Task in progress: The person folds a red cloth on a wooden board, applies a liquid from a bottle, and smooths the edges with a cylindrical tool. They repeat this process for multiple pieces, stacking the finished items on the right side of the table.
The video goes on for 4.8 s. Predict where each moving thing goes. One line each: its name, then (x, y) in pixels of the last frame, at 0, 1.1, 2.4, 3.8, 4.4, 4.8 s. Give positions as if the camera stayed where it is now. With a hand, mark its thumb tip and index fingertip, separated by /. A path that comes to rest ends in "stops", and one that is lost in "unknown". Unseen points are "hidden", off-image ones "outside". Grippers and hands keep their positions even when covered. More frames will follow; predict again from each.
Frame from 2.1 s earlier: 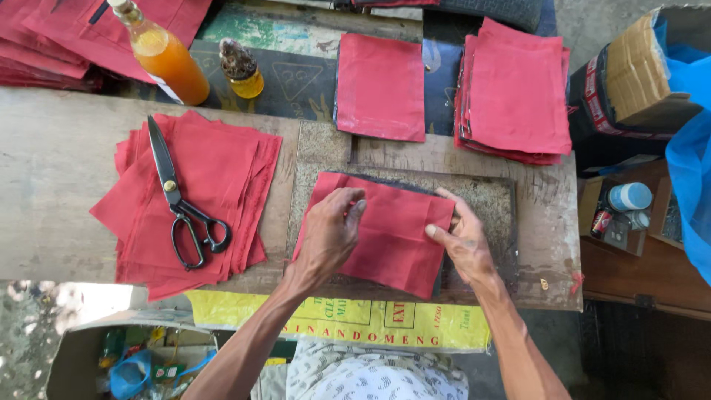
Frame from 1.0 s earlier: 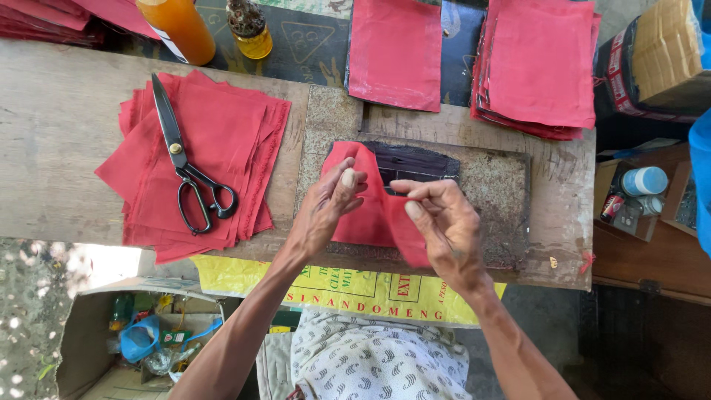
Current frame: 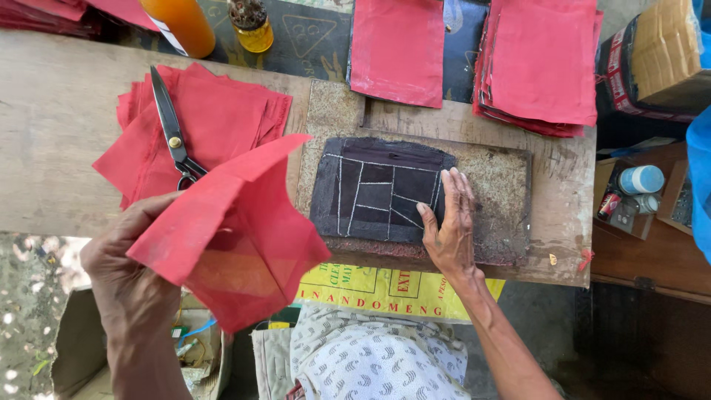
red rectangular cloth: (235, 231) (346, 308) (383, 201) (424, 175) (389, 298) (375, 213)
left hand: (196, 213)/(188, 197) (378, 263)/(376, 270) (320, 154)/(313, 136) (390, 154)/(399, 97) (358, 281)/(385, 259) (322, 175)/(320, 152)
right hand: (421, 205)/(447, 172) (396, 307)/(406, 225) (449, 171)/(463, 145) (460, 181)/(465, 158) (435, 263)/(434, 218) (435, 194)/(445, 168)

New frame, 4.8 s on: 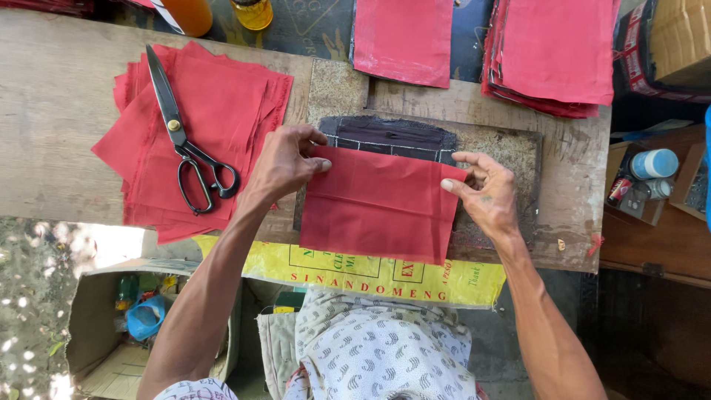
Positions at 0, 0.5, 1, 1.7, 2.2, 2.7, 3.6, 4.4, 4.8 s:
red rectangular cloth: (380, 204) (380, 185) (383, 176) stops
left hand: (325, 165)/(323, 141) (325, 143)/(315, 122) (323, 134)/(312, 114) (329, 135)/(310, 113) (324, 134)/(310, 114) (327, 133)/(315, 112) stops
right hand: (444, 185)/(454, 156) (453, 154)/(466, 130) (452, 143)/(465, 120) (450, 145)/(461, 121) (451, 146)/(467, 111) (453, 146)/(465, 115) (452, 147)/(470, 125) stops

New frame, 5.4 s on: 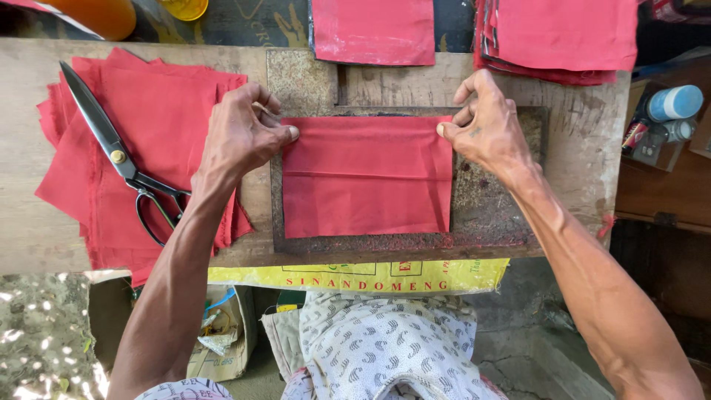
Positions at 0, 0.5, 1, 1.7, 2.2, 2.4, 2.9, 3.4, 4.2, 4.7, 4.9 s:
left hand: (295, 131)/(275, 112) (286, 151)/(292, 140) (287, 183)/(286, 163) (317, 177)/(312, 153) (323, 172)/(337, 126) (334, 174)/(348, 131) (348, 174)/(357, 132) (331, 174)/(338, 128) (258, 139)/(245, 89) (362, 259)/(369, 232) (370, 254)/(377, 226)
right hand: (441, 125)/(463, 98) (436, 144)/(437, 142) (434, 154)/(436, 139) (429, 164)/(404, 124) (409, 176)/(371, 124) (408, 175)/(366, 124) (394, 168)/(364, 122) (422, 179)/(387, 125) (472, 146)/(468, 93) (437, 240)/(457, 210) (437, 238)/(453, 208)

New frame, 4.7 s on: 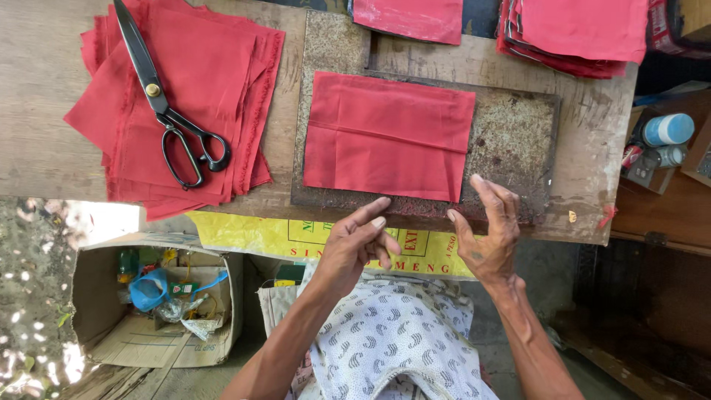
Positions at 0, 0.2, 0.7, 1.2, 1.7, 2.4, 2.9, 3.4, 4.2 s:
left hand: (378, 221)/(385, 202) (387, 216)/(394, 196) (387, 199)/(391, 203) (382, 188)/(390, 208) (382, 189)/(390, 208) (378, 190)/(387, 207) (332, 173)/(324, 184) (323, 168)/(311, 188) (323, 175)/(323, 186)
right hand: (452, 212)/(476, 178) (451, 211)/(472, 176) (458, 178)/(466, 153) (389, 112)/(386, 88) (380, 125)/(388, 78) (374, 186)/(385, 96) (377, 208)/(381, 109) (370, 125)/(363, 97) (339, 144)/(357, 95)

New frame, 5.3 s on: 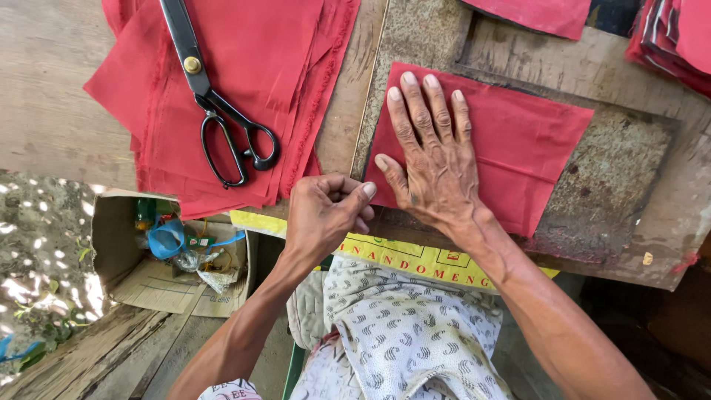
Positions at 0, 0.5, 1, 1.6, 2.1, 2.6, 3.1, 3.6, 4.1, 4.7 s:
red rectangular cloth: (474, 149) (474, 141) (474, 143) (471, 142) (468, 152) (460, 145) (464, 142) (456, 137) (460, 138) (458, 132)
left hand: (372, 180)/(372, 193) (367, 179)/(366, 198) (371, 186)/(359, 196) (339, 143)/(328, 155) (461, 155)/(455, 73) (457, 133)/(473, 78) (462, 131)/(476, 95) (479, 229)/(492, 211) (495, 173)/(491, 175) (460, 151)/(482, 105)
right hand: (381, 152)/(397, 89) (385, 143)/(398, 82) (368, 169)/(398, 86) (356, 188)/(396, 88) (354, 242)/(344, 218) (514, 219)/(515, 202) (557, 202)/(578, 171) (559, 211)/(570, 181) (574, 214)/(580, 173) (514, 205)/(558, 151)

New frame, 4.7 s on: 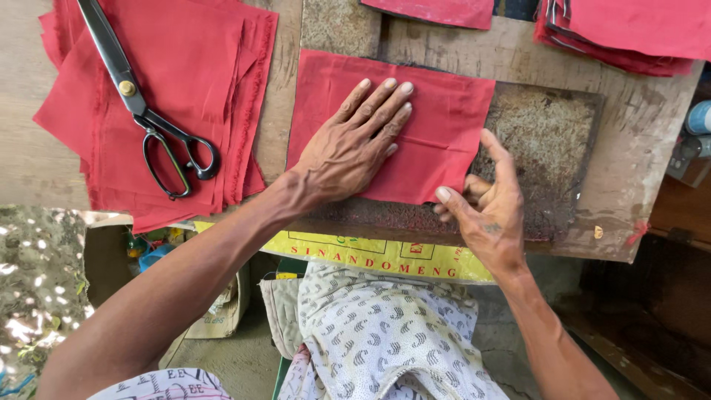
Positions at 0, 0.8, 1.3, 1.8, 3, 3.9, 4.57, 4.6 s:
left hand: (394, 146)/(407, 100) (404, 197)/(417, 118) (416, 184)/(428, 137) (441, 180)/(448, 139) (459, 202)/(478, 115) (463, 203)/(473, 118) (450, 216)/(469, 110) (447, 217)/(469, 110)
right hand: (446, 191)/(485, 134) (454, 207)/(496, 151) (453, 209)/(496, 152) (455, 208)/(496, 152) (467, 201)/(505, 148) (480, 193)/(494, 164) (465, 204)/(496, 114) (465, 204)/(495, 113)

